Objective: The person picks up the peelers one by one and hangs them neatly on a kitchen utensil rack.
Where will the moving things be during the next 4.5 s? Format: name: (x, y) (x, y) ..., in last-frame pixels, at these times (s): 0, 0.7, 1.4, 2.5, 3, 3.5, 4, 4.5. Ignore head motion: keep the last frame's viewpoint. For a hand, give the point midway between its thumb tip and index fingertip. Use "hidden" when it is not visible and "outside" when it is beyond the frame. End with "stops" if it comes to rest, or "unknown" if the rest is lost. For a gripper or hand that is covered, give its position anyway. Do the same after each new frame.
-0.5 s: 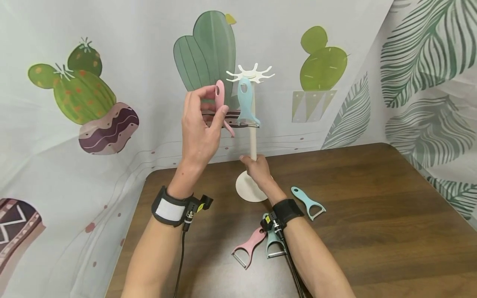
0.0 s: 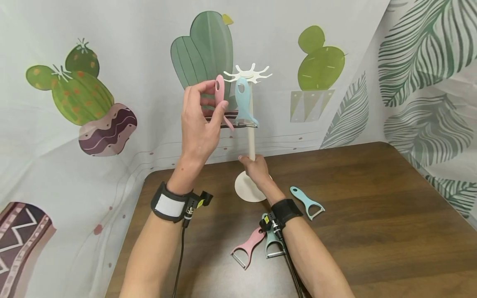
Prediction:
pink peeler: (221, 101) (225, 98) (229, 98) stops
left hand: (218, 94) (223, 92) (227, 93) (220, 119) (224, 139) (228, 157) (236, 173) (240, 192)

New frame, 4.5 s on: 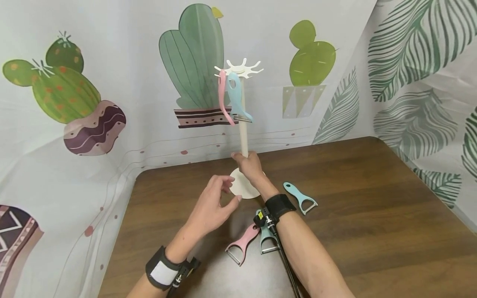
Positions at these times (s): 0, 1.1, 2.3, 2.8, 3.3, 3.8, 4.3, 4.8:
pink peeler: (242, 243) (242, 243) (247, 239) (248, 238) (247, 237) (247, 236) (244, 234) (236, 220)
left hand: (233, 189) (243, 220) (248, 233) (248, 233) (247, 233) (246, 232) (242, 229) (235, 217)

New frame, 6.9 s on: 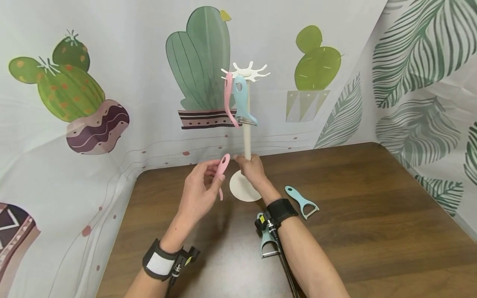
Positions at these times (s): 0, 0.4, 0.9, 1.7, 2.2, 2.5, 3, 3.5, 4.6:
pink peeler: (220, 174) (217, 168) (213, 155) (210, 137) (210, 132) (209, 127) (207, 118) (208, 113) (209, 100)
left hand: (219, 169) (215, 163) (210, 150) (208, 134) (207, 127) (206, 123) (204, 114) (205, 108) (207, 94)

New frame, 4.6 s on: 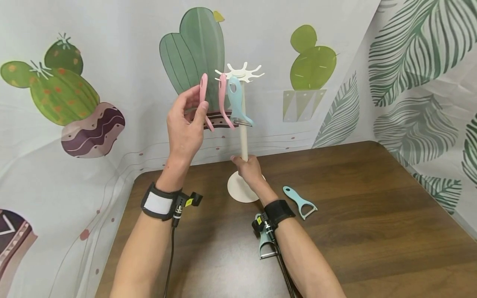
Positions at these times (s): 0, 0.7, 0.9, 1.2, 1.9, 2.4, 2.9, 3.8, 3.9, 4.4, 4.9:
pink peeler: (203, 101) (206, 96) (208, 94) (209, 93) (211, 92) (214, 94) (216, 95) stops
left hand: (201, 95) (205, 90) (206, 88) (207, 86) (210, 85) (213, 88) (214, 92) (208, 112) (209, 114) (227, 129) (246, 132)

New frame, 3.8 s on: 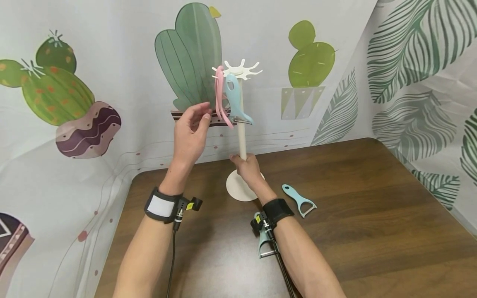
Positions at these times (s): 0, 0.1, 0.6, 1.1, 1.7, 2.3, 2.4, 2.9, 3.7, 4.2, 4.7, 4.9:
left hand: (205, 110) (206, 113) (225, 128) (244, 130) (253, 133) (247, 133) stops

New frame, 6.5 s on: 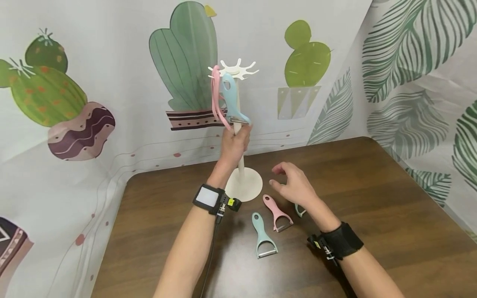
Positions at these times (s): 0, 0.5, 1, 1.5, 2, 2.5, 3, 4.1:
light blue peeler: (298, 207) (298, 207) (291, 196) (291, 196) (292, 197) (292, 197) (292, 196) (286, 190)
right hand: (269, 176) (281, 183) (284, 190) (286, 195) (288, 198) (288, 199) (286, 198) (284, 190)

